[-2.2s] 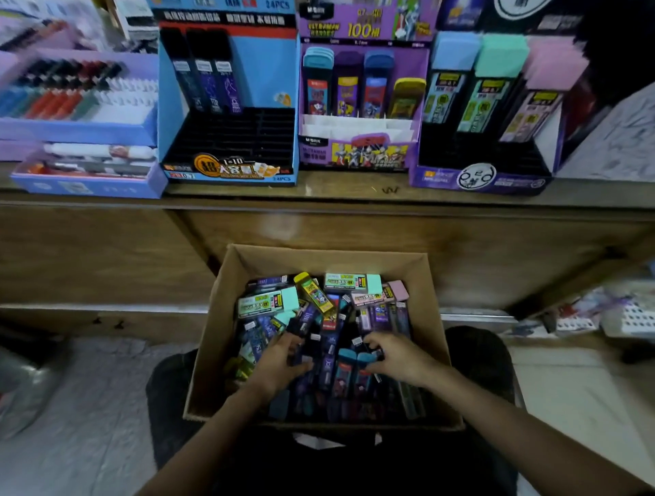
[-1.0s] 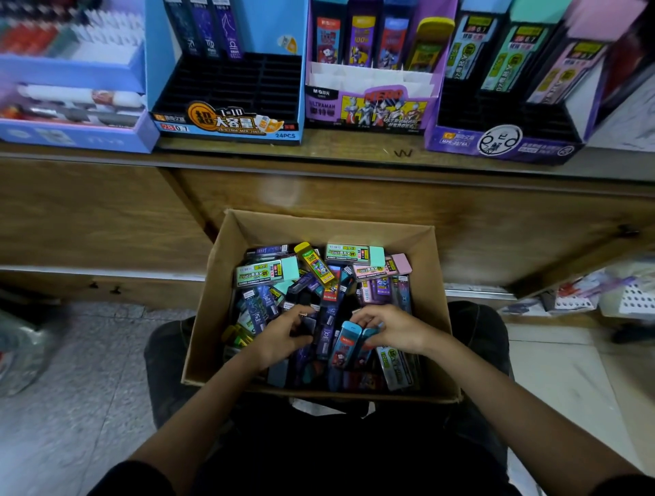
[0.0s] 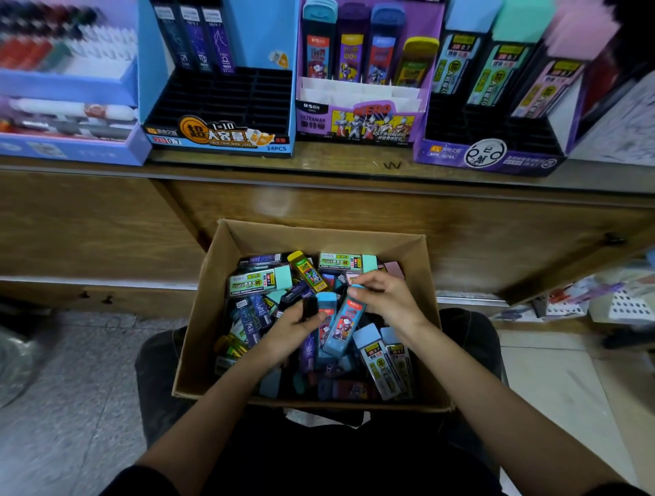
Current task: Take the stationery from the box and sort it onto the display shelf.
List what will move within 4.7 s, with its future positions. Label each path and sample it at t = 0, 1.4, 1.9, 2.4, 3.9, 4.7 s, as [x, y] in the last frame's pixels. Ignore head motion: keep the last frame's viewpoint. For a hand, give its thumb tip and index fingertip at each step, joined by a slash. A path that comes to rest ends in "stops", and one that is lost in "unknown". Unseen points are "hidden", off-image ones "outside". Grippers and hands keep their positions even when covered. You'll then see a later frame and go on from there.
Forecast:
teal lead case with red cartoon label: [344, 322] [323, 225] [384, 126] [367, 109] outside [313, 43]
teal lead case with red cartoon label: [325, 320] [314, 213] [376, 101] [357, 81] [252, 103] [249, 116]
wide lead box with light blue cap: [377, 362] [433, 204] outside [489, 11] [460, 26] [460, 26]
slim purple lead case with black cap: [308, 340] [295, 220] [348, 121] [330, 105] [250, 178] [232, 144]
left hand: [325, 312]/[331, 305] [327, 224]/[327, 212] [386, 132]/[385, 117] [371, 114]/[371, 95] [260, 83]/[268, 86] [253, 88]/[264, 88]
right hand: [349, 291]/[353, 287] [422, 193]/[432, 176] outside [471, 16]/outside outside [322, 27]/outside

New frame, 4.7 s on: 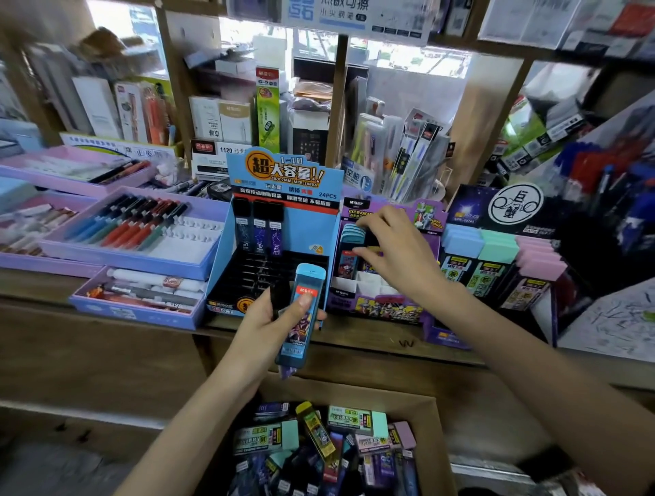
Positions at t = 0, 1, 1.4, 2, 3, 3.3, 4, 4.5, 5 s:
teal lead case with red cartoon label: [301, 315] [354, 242] [348, 259] stops
slim purple lead case with black cap: [283, 332] [279, 327] [271, 327] [284, 244] [292, 230] stops
left hand: [308, 298]/[311, 289] [291, 288]/[298, 286] [285, 287]/[287, 295] [283, 276]/[271, 249] [275, 310]/[270, 281] [273, 310]/[267, 278] [284, 467]/[284, 450] outside/[289, 461] outside/[282, 473]
right hand: [355, 244]/[359, 218] [360, 220]/[358, 212] [348, 244]/[348, 218] [298, 202]/[294, 197] [292, 205]/[292, 204] [291, 212]/[288, 194] [367, 461]/[359, 447] outside/[359, 484] [328, 470]/[350, 458]

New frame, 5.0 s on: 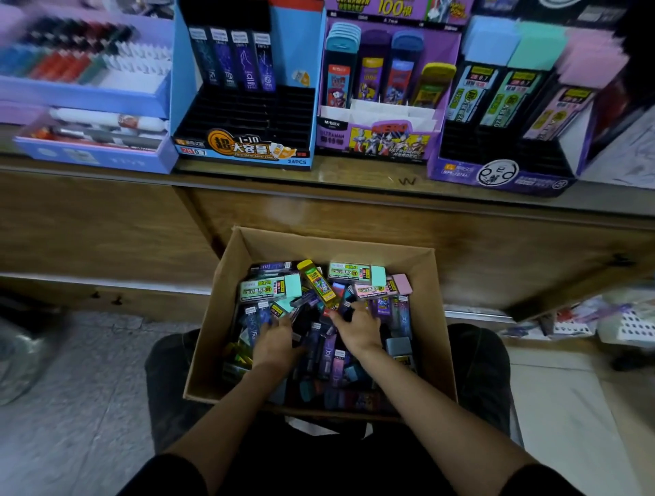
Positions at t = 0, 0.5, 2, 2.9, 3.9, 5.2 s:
blue lead case with red cartoon label: [336, 298] [334, 320] [320, 332] [355, 329] [413, 203] [409, 39]
slim blue lead case with black cap: hidden [348, 321] hidden [347, 330] [379, 205] [326, 129]
slim blue lead case with black cap: hidden hidden [282, 322] [303, 317] [370, 147] [301, 66]
slim green lead case with black cap: hidden hidden [268, 316] [290, 320] [353, 183] [284, 110]
left hand: [305, 344]/[289, 315] [299, 338]/[286, 319] [284, 316]/[281, 306] [309, 309]/[293, 299] [400, 178]/[389, 184] [328, 90]/[319, 111]
right hand: [329, 310]/[350, 303] [328, 346]/[347, 311] [314, 326]/[333, 314] [347, 323]/[347, 319] [405, 175]/[398, 171] [402, 30]/[405, 16]

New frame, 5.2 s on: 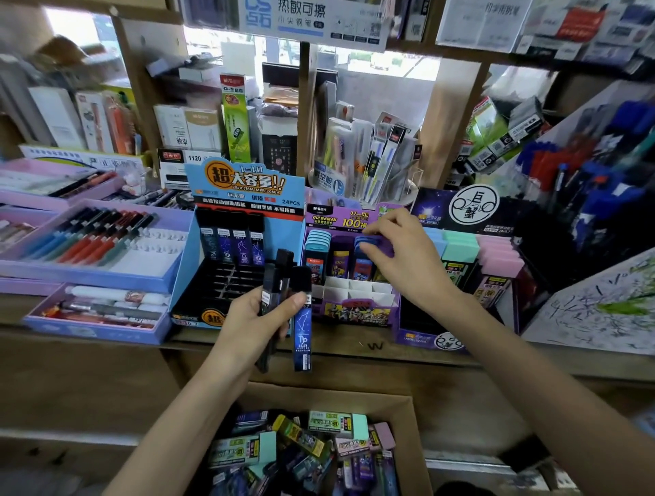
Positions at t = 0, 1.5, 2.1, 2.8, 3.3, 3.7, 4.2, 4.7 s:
slim blue lead case with black cap: [302, 319] [278, 241] [276, 243] stops
slim blue lead case with black cap: [283, 276] [219, 279] [238, 277] [292, 241] [290, 244] stops
slim green lead case with black cap: [268, 312] [204, 313] [221, 309] [195, 311] [201, 309] [213, 301] [221, 221] [213, 238]
left hand: [304, 296]/[296, 311] [208, 286]/[214, 306] [222, 282]/[239, 289] [189, 281]/[198, 298] [195, 280]/[205, 296] [207, 270]/[218, 283] [182, 279]/[169, 270] [186, 303]/[173, 297]
right hand: [360, 242]/[362, 231] [275, 217]/[278, 207] [226, 260]/[226, 256] [281, 218]/[282, 207] [282, 223]/[286, 210] [276, 223]/[278, 210] [223, 177]/[218, 181] [202, 205]/[203, 201]

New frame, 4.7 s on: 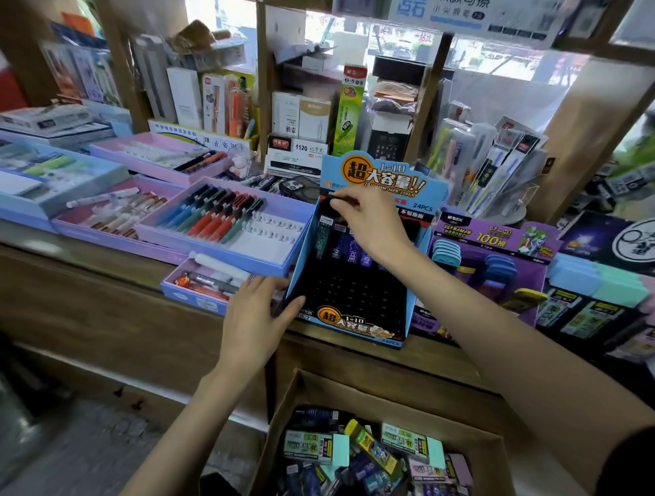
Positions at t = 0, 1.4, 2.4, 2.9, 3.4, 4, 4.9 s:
left hand: [302, 295]/[288, 285] [358, 455]/[355, 435] outside/[369, 490] outside outside/[358, 491] outside outside
right hand: [333, 198]/[330, 194] [433, 468]/[420, 451] outside outside outside outside outside

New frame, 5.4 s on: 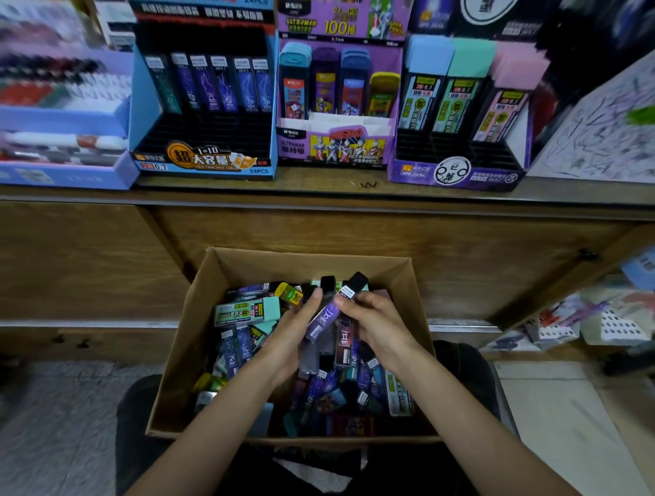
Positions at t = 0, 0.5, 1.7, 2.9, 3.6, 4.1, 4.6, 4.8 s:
slim black and red lead case: [345, 337] [354, 293] [261, 38] [168, 69] [152, 53] stops
slim pink-purple lead case with black cap: [334, 308] [334, 250] [141, 103] [89, 116] [170, 49] [196, 65] [198, 78] [191, 74]
bunch of grey lead cases with black caps: [317, 332] [315, 283] [143, 146] [97, 171] [144, 173] [117, 165] [119, 162] [123, 158]
left hand: [328, 296]/[338, 306] [338, 261]/[336, 259] [149, 114]/[159, 109] [101, 132]/[112, 131] [154, 139]/[168, 143] [126, 140]/[129, 133] [126, 136]/[137, 134] [131, 132]/[137, 124]
right hand: [333, 298]/[333, 303] [348, 247]/[335, 250] [262, 15]/outside [147, 35]/[185, 83] [193, 17]/[190, 8] [198, 41]/[199, 27] [195, 53]/[208, 62] [189, 60]/[216, 89]

